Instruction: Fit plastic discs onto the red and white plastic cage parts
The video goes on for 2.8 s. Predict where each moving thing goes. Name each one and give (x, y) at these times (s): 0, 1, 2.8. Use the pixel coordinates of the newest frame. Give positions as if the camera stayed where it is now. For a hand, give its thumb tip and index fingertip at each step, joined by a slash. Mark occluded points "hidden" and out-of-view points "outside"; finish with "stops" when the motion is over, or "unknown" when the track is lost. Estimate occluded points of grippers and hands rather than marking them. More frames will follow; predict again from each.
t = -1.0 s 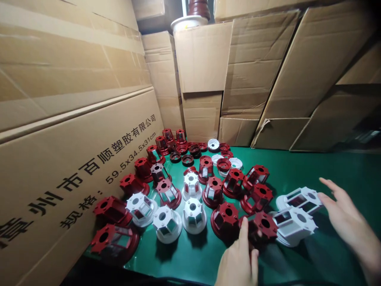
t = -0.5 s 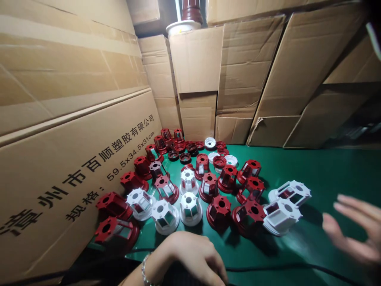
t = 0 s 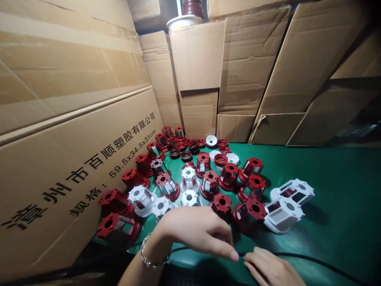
white plastic cage: (293, 195) (293, 195) (210, 139)
white plastic disc: (232, 159) (232, 159) (261, 116)
left hand: (238, 264)/(230, 258) (219, 163)/(219, 154) (219, 145)/(207, 123)

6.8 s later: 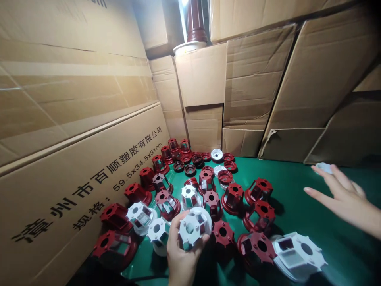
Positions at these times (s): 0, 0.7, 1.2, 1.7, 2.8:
white plastic cage: (193, 228) (189, 152) (187, 148) (190, 148) (242, 161)
white plastic disc: (324, 168) (315, 169) stops
white plastic disc: (217, 155) (217, 155) (215, 154) hidden (292, 152)
left hand: (204, 231)/(185, 216) (203, 152)/(177, 141) (196, 148)/(176, 137) (199, 149)/(182, 138) (245, 171)/(244, 150)
right hand: (308, 183)/(310, 166) (255, 240)/(248, 211) (213, 153)/(219, 149) (209, 151)/(216, 146) (316, 137)/(288, 133)

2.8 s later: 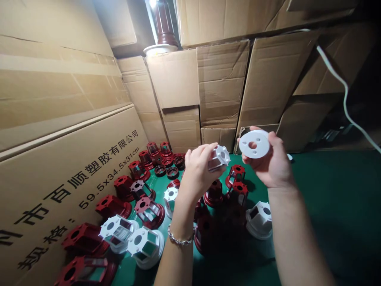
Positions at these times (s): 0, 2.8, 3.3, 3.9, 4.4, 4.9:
white plastic cage: (145, 245) (145, 245) (145, 245) (163, 242) (179, 233) (168, 232)
white plastic disc: (254, 145) hidden hidden hidden (281, 156) (281, 156)
left hand: (221, 167)/(218, 147) (144, 247)/(145, 227) (144, 244)/(145, 225) (159, 252)/(150, 218) (182, 239)/(170, 215) (174, 239)/(164, 219)

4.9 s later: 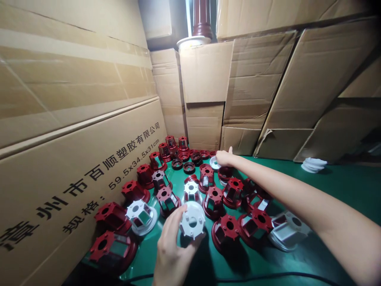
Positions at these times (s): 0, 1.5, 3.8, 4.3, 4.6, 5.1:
white plastic cage: (192, 221) (246, 152) hidden hidden hidden hidden
white plastic cage: (192, 192) (192, 192) (192, 195) (193, 201) stops
white plastic disc: (215, 162) (284, 148) hidden hidden (316, 156) (321, 158)
left hand: (196, 229)/(186, 209) (250, 164)/(246, 145) (198, 198)/(195, 187) (192, 205)/(191, 194) (193, 209)/(183, 191) (197, 204)/(184, 195)
right hand: (219, 160)/(217, 162) (301, 145)/(282, 131) unknown

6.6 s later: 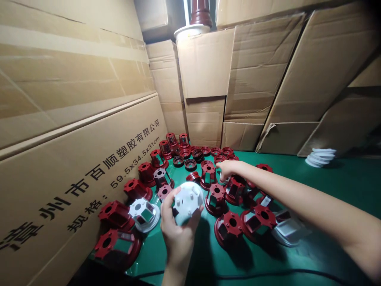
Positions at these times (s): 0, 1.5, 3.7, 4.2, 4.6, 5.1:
white plastic cage: (187, 204) (229, 162) hidden hidden hidden hidden
red plastic cage: (229, 229) (229, 229) (224, 226) (213, 226) stops
white plastic disc: hidden (257, 151) hidden hidden (329, 142) (328, 144)
left hand: (197, 205)/(175, 191) (242, 167)/(224, 151) (228, 234)/(219, 205) (218, 230)/(197, 206) (216, 229)/(196, 209) (218, 231)/(206, 214)
right hand: (223, 183)/(216, 170) (270, 147)/(249, 142) unknown

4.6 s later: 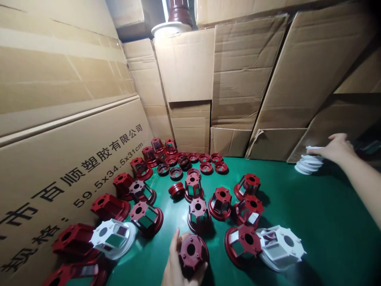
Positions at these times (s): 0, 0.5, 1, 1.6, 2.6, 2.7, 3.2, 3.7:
white plastic cage: (281, 247) (281, 247) (281, 247) hidden hidden hidden (270, 237) (293, 211)
red plastic cage: (193, 253) (194, 252) (195, 248) stops
red plastic cage: (243, 245) (243, 245) (243, 245) (243, 245) (243, 245) (243, 245) (244, 216) (274, 190)
red plastic cage: (248, 211) (248, 211) (248, 211) (248, 211) (248, 211) (248, 211) (255, 196) (298, 177)
red plastic cage: (248, 188) (248, 188) (248, 188) (248, 188) (248, 188) (248, 188) (251, 178) (251, 172)
left hand: (196, 257)/(177, 231) (199, 259)/(188, 236) (201, 257)/(188, 234) (203, 258)/(189, 231) stops
right hand: (300, 143)/(334, 139) (294, 154)/(325, 140) (253, 273)/(250, 223) (243, 240)/(241, 214) (243, 239)/(244, 213) (243, 239)/(244, 212) (240, 209)/(249, 194) (269, 177)/(285, 179)

